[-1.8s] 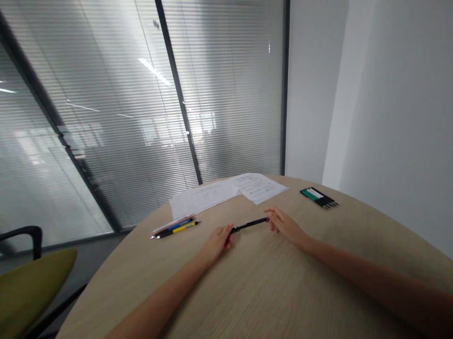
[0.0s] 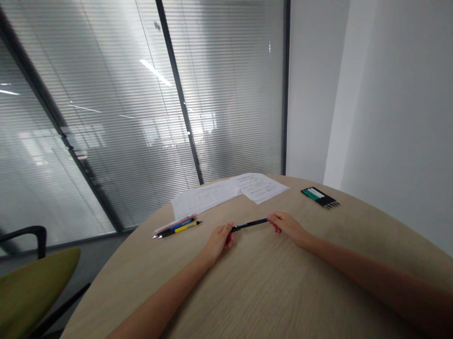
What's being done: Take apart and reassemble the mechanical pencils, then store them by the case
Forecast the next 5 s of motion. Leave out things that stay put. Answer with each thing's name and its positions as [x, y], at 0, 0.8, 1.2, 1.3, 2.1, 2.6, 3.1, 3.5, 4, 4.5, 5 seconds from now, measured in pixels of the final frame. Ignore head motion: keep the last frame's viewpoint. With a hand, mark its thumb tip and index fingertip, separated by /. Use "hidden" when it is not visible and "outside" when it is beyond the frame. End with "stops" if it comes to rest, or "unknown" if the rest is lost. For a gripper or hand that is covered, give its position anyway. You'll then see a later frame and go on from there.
black pen barrel: [251, 223] [249, 224] [247, 223] [246, 222] [247, 222] [242, 218] [240, 218] [240, 218] [243, 224] [238, 218] [238, 223]
thin ink refill: hidden hidden hidden hidden [266, 216] [268, 211] [267, 210] [266, 209] [268, 218] [269, 213] [267, 231]
small metal pen tip cone: [269, 219] [269, 220] [268, 219] [268, 217] hidden hidden hidden [281, 206] hidden hidden hidden
left hand: [234, 222]/[232, 241] [234, 221]/[232, 241] [231, 219]/[231, 240] [230, 218]/[231, 239] [230, 218]/[230, 239] [225, 217]/[227, 238] [222, 216]/[226, 237] [225, 217]/[227, 236] [231, 220]/[230, 238] [225, 217]/[228, 235] [232, 224]/[230, 236]
right hand: [268, 216]/[271, 226] [268, 215]/[270, 225] [267, 218]/[268, 221] [266, 219]/[265, 217] [270, 214]/[269, 219] [277, 208]/[277, 215] unknown

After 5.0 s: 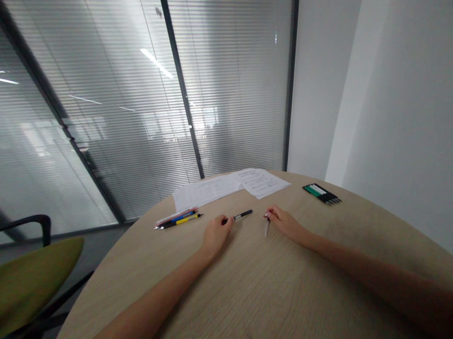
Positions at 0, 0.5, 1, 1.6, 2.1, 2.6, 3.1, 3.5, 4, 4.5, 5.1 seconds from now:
thin ink refill: [268, 225] [265, 225] [261, 228] stops
small metal pen tip cone: hidden hidden [276, 238] [276, 238] [276, 238] [271, 239] [266, 240] [266, 242] stops
left hand: [232, 217]/[230, 229] [242, 232]/[236, 238] [244, 234]/[238, 241] [247, 234]/[236, 242] [249, 234]/[238, 240] [249, 237]/[241, 243] [255, 247]/[251, 245] [259, 248]/[259, 246] [261, 250]/[262, 246] [261, 253]/[262, 251] [261, 253]/[263, 251]
right hand: [267, 214]/[267, 217] [265, 221]/[260, 221] [265, 224]/[257, 223] [267, 219]/[260, 218] [275, 219]/[269, 220] [284, 240]/[279, 245] [270, 244]/[263, 237] [269, 249]/[263, 239] [270, 250]/[263, 244] [269, 250]/[265, 246] [271, 248]/[276, 248]

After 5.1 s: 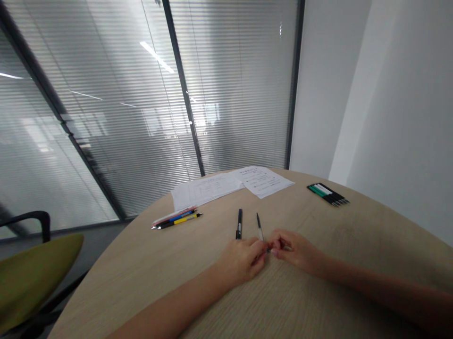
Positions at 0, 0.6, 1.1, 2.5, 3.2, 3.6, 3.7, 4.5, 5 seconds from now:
small metal pen tip cone: [269, 250] [270, 251] [274, 236] [284, 212] stops
tiny pen spring: hidden hidden hidden [267, 250] [272, 230] [274, 222] stops
left hand: [263, 257]/[265, 255] [262, 259]/[265, 258] [260, 255]/[262, 253] [263, 254]/[263, 251] [261, 252]/[260, 251] [258, 249]/[258, 250] [247, 234]/[248, 237] [208, 210]/[204, 213] [240, 226]/[233, 228]
right hand: [273, 252]/[279, 252] [275, 254]/[278, 255] [275, 239]/[273, 235] [271, 254]/[271, 259] [275, 220]/[280, 225] [276, 222]/[285, 228] [277, 226]/[286, 233] [276, 229]/[282, 238] [275, 228]/[280, 237]

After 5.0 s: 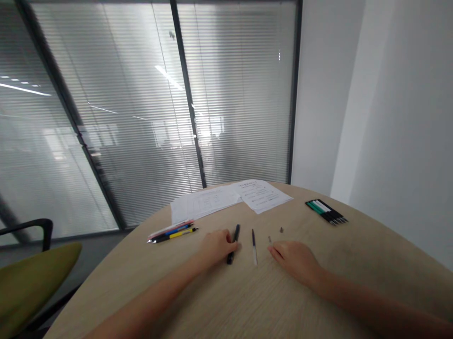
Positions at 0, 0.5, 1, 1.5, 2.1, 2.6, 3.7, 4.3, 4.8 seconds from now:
black pen barrel: [234, 244] [233, 232] [227, 234] [231, 243] [239, 241] [240, 243] [235, 242] [239, 246] [239, 248]
thin ink refill: [254, 247] [254, 247] [251, 246] [257, 241] [265, 236] [266, 238] [251, 233] [258, 239] [258, 243]
left hand: [236, 244]/[229, 245] [228, 241]/[227, 245] [225, 241]/[228, 240] [228, 248]/[232, 245] [229, 246]/[231, 246] [229, 247]/[231, 247] [230, 249]/[234, 245] [230, 252]/[233, 250] [229, 253]/[233, 251]
right hand: [271, 247]/[277, 257] [272, 247]/[272, 251] [254, 251]/[253, 253] unknown

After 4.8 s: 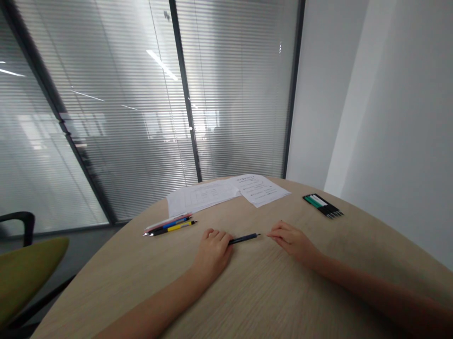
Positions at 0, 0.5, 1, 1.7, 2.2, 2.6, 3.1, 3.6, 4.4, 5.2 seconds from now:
black pen barrel: [242, 239] [245, 240] [246, 241] [249, 244] [245, 241] [245, 240] [245, 242] [249, 246] stops
small metal pen tip cone: [281, 222] [281, 222] [281, 222] [281, 222] [281, 222] [280, 228] [269, 234] [267, 241] stops
left hand: [229, 245]/[233, 244] [232, 247]/[235, 245] [232, 247]/[235, 246] [236, 249]/[238, 249] [234, 249]/[237, 246] [234, 249]/[237, 246] [235, 250]/[237, 247] [238, 253]/[240, 251] stops
right hand: [275, 236]/[268, 237] [270, 237]/[269, 236] [268, 238]/[268, 237] [267, 243]/[264, 242] [283, 223]/[276, 219] [282, 229]/[276, 228] [269, 238]/[267, 234] [269, 243]/[266, 240] [269, 243]/[268, 244] [270, 243]/[270, 245]

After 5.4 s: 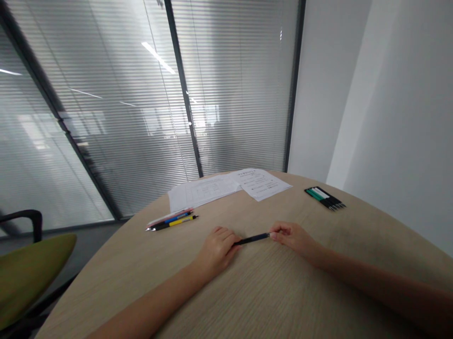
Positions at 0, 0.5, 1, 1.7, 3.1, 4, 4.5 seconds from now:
right hand: [270, 236]/[271, 239] [271, 236]/[272, 239] [271, 237]/[270, 237] [271, 230]/[279, 248] [269, 236]/[266, 231] [273, 237]/[271, 242] [272, 236]/[274, 243]

